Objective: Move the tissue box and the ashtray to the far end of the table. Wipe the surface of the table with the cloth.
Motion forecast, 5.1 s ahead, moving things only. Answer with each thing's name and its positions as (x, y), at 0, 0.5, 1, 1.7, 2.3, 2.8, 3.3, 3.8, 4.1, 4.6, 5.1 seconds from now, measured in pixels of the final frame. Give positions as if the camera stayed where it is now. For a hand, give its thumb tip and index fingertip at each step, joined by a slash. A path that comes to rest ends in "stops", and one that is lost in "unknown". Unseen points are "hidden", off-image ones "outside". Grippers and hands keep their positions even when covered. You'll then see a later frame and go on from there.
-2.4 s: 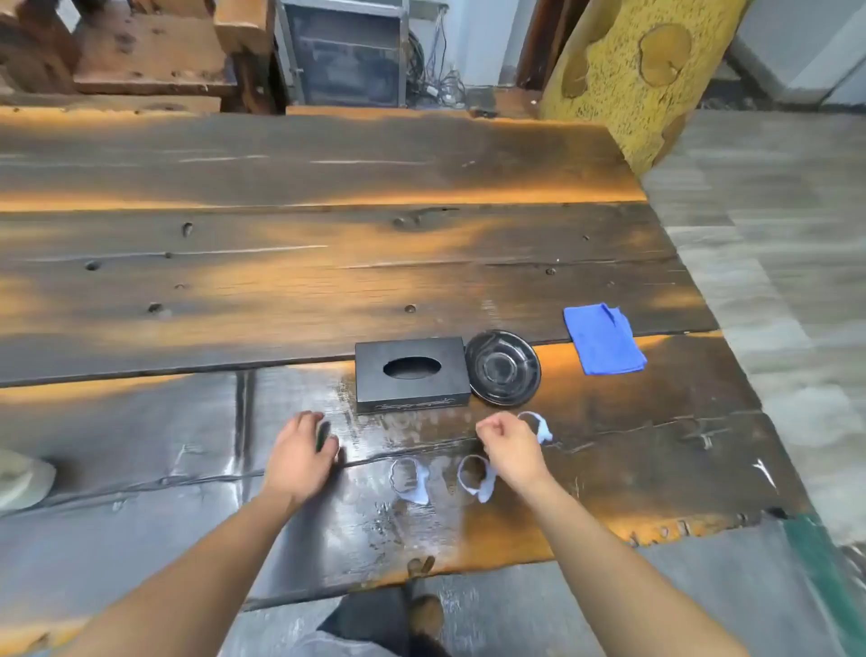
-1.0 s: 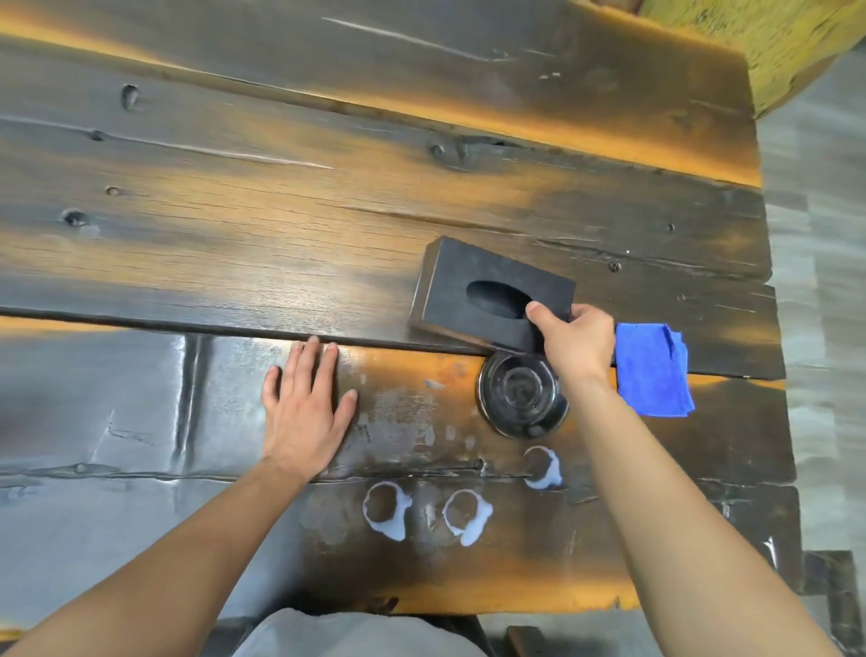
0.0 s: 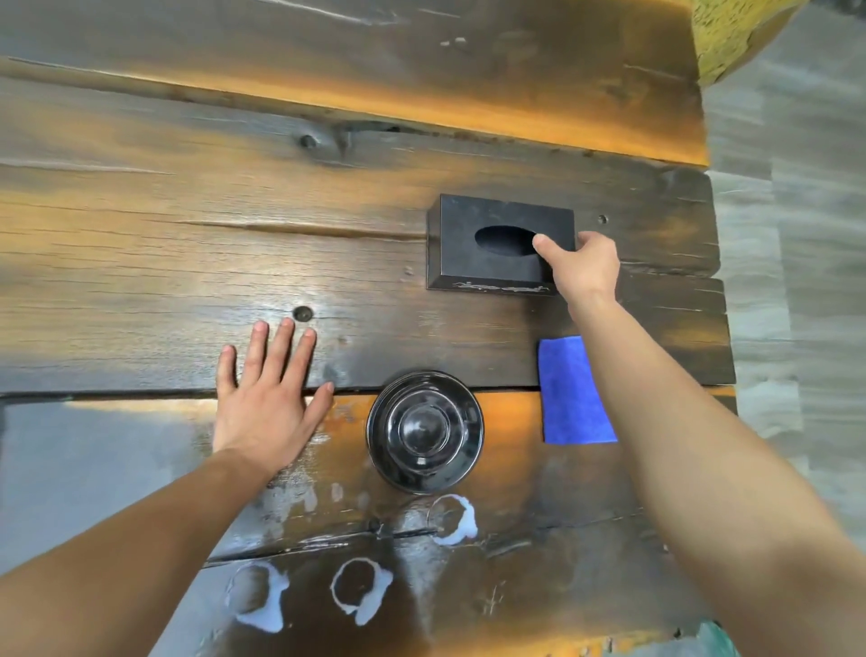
round black ashtray: (425, 431) (425, 431) (438, 430) (632, 291) (608, 267) stops
blue cloth: (576, 392) (576, 392) (576, 392) (576, 392) (576, 392) (577, 386) (553, 395) (351, 509) (254, 449) (243, 485) (235, 605)
left hand: (326, 380)/(302, 329) (326, 382)/(302, 330) (325, 383)/(303, 332) (325, 382)/(302, 332) (327, 384)/(300, 333) (327, 383)/(301, 333) (326, 383)/(303, 332) (172, 454)/(172, 410) (106, 537)/(87, 479) stops
right hand: (536, 236)/(559, 249) (487, 435)/(488, 443) (491, 446)/(483, 455) (645, 341)/(656, 336) (627, 310)/(628, 310) (557, 388)/(576, 366) (552, 397)/(558, 385) (369, 484)/(352, 510) (222, 480)/(257, 427) (208, 512)/(221, 457) (196, 653)/(206, 588)

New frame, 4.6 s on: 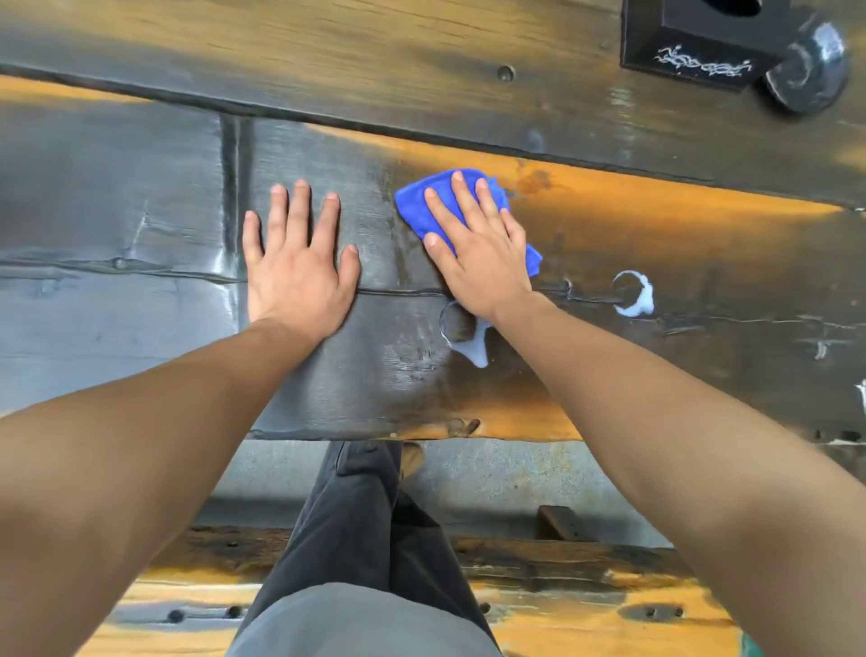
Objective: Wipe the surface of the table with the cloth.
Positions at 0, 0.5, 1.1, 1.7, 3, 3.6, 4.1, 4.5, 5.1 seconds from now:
blue cloth: (460, 219) (449, 329) (513, 480) (555, 212) (588, 436) (695, 245) (604, 297) (544, 396) (733, 389)
left hand: (346, 245)/(323, 194) (347, 247)/(325, 196) (425, 279)/(414, 231) (475, 296)/(463, 243) stops
right hand: (433, 236)/(436, 196) (419, 362)/(424, 312) (515, 439)/(494, 455) (530, 225)/(533, 189) (616, 408)/(582, 394) (658, 245)/(686, 214) (575, 315)/(580, 273) (529, 415)/(517, 385) (771, 383)/(749, 366)

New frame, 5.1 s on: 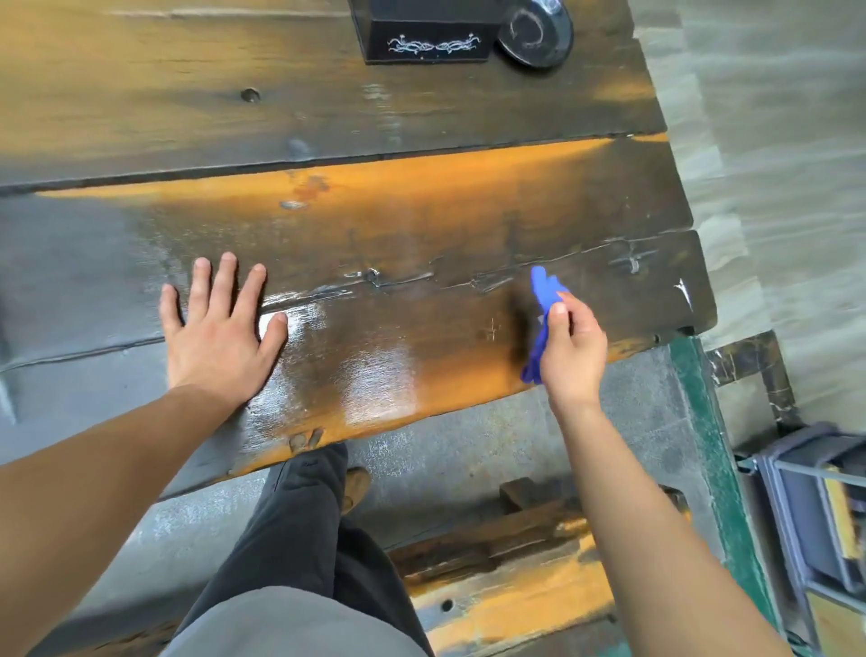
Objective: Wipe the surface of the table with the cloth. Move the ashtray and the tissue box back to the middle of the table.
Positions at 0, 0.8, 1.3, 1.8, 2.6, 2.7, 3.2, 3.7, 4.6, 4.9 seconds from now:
round black ashtray: (533, 31) (533, 31) (533, 23) (537, 34) (433, 188) stops
blue cloth: (544, 322) (568, 263) stops
left hand: (276, 310)/(252, 267) (399, 196)/(377, 158) (406, 188)/(383, 149) (405, 191)/(380, 148) (301, 235)/(254, 195) (288, 245)/(243, 204) (285, 243)/(241, 201) (283, 248)/(240, 207) (285, 253)/(238, 212) (286, 256)/(239, 214)
right hand: (562, 308)/(548, 298) (550, 167)/(564, 163) (551, 52)/(550, 63) (559, 80)/(561, 71) (476, 218)/(473, 216) (469, 220)/(465, 218) (469, 215)/(470, 221) (491, 58)/(507, 73) outside outside

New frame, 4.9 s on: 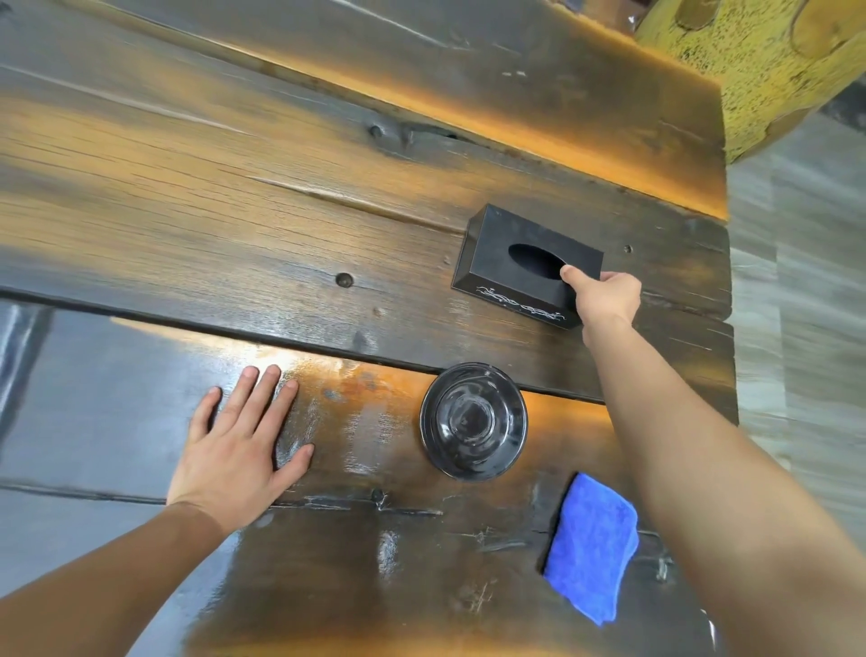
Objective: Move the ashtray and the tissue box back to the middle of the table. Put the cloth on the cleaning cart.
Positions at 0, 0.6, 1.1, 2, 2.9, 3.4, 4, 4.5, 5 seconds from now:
black tissue box: (529, 265) (443, 294) (337, 376) (332, 382) (323, 382) (323, 382) (323, 382) hidden hidden
blue cloth: (590, 547) (590, 547) (590, 547) (590, 547) (595, 530) (585, 546) outside outside outside
left hand: (304, 445)/(282, 382) (301, 442)/(284, 381) (261, 491)/(234, 427) (260, 490)/(230, 429) (425, 586)/(426, 520) (470, 597)/(475, 520) outside outside outside
right hand: (566, 266)/(590, 281) (488, 296)/(496, 316) (377, 372)/(411, 378) (368, 379)/(416, 378) (565, 534)/(591, 512) (567, 563)/(579, 536) outside outside outside

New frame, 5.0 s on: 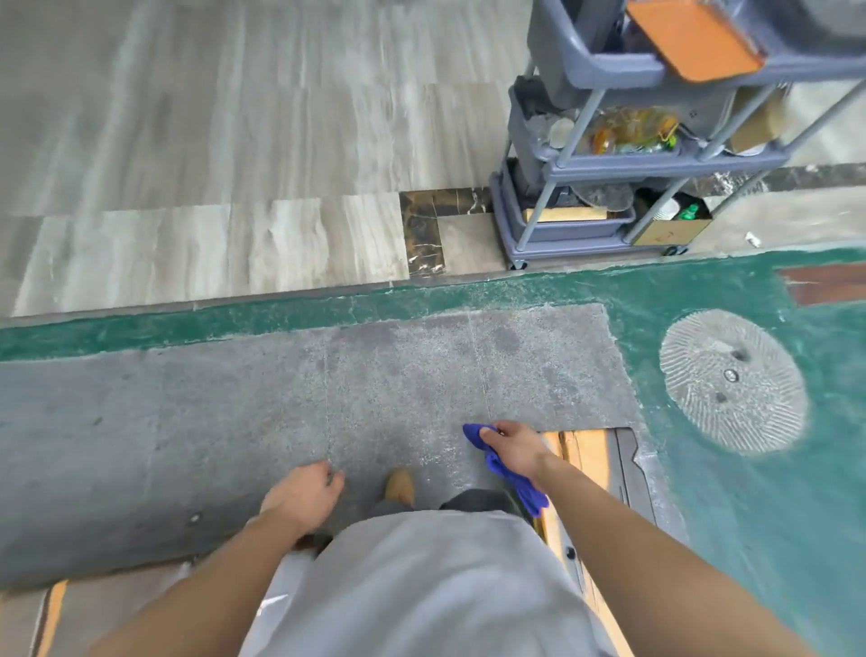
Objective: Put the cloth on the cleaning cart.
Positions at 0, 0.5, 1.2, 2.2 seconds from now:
blue cloth: (506, 469) (612, 463) (680, 263) outside
left hand: (338, 472)/(328, 495) (446, 357)/(434, 368) (533, 225)/(522, 234) (656, 57)/(628, 56)
right hand: (484, 431)/(495, 450) (595, 435)/(594, 448) (654, 257)/(650, 273) outside

